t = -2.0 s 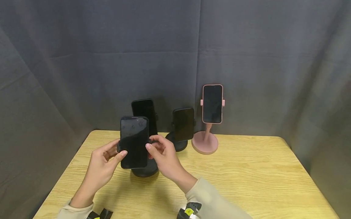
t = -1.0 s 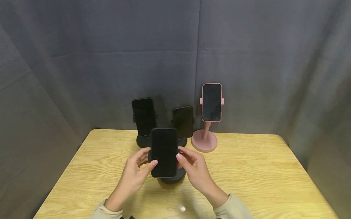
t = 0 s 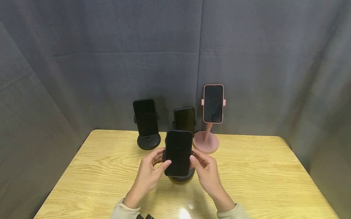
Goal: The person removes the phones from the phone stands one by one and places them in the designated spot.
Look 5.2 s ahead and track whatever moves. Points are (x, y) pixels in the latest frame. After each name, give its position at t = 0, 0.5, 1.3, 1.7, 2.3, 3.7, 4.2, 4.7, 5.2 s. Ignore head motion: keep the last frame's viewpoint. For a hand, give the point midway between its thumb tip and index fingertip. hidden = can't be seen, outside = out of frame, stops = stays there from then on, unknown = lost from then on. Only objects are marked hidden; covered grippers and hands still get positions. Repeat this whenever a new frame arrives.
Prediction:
right hand: (189, 151) (190, 151) (192, 153) (193, 146) (187, 139) (182, 140) (181, 138) stops

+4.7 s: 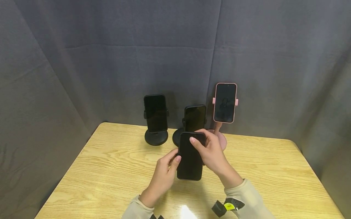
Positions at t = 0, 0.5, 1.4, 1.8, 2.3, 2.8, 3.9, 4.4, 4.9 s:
black smartphone: (191, 156) (190, 156) (191, 150) (191, 149) (192, 148) stops
right hand: (191, 137) (190, 136) (192, 131) (192, 129) (192, 128) (192, 127) stops

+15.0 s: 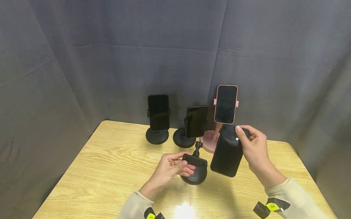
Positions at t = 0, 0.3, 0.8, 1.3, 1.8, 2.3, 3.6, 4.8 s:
black smartphone: (229, 151) (227, 155) (222, 161) (219, 166) (220, 171) (221, 176) (227, 183) (244, 191)
black phone stand with round base: (196, 166) (190, 162) (181, 159) (172, 158) (161, 157) (150, 153) (130, 141) (125, 130)
left hand: (191, 155) (184, 151) (173, 150) (162, 149) (150, 148) (138, 146) (115, 130) (114, 120)
right hand: (232, 127) (230, 132) (222, 137) (219, 142) (219, 147) (220, 151) (225, 157) (240, 163)

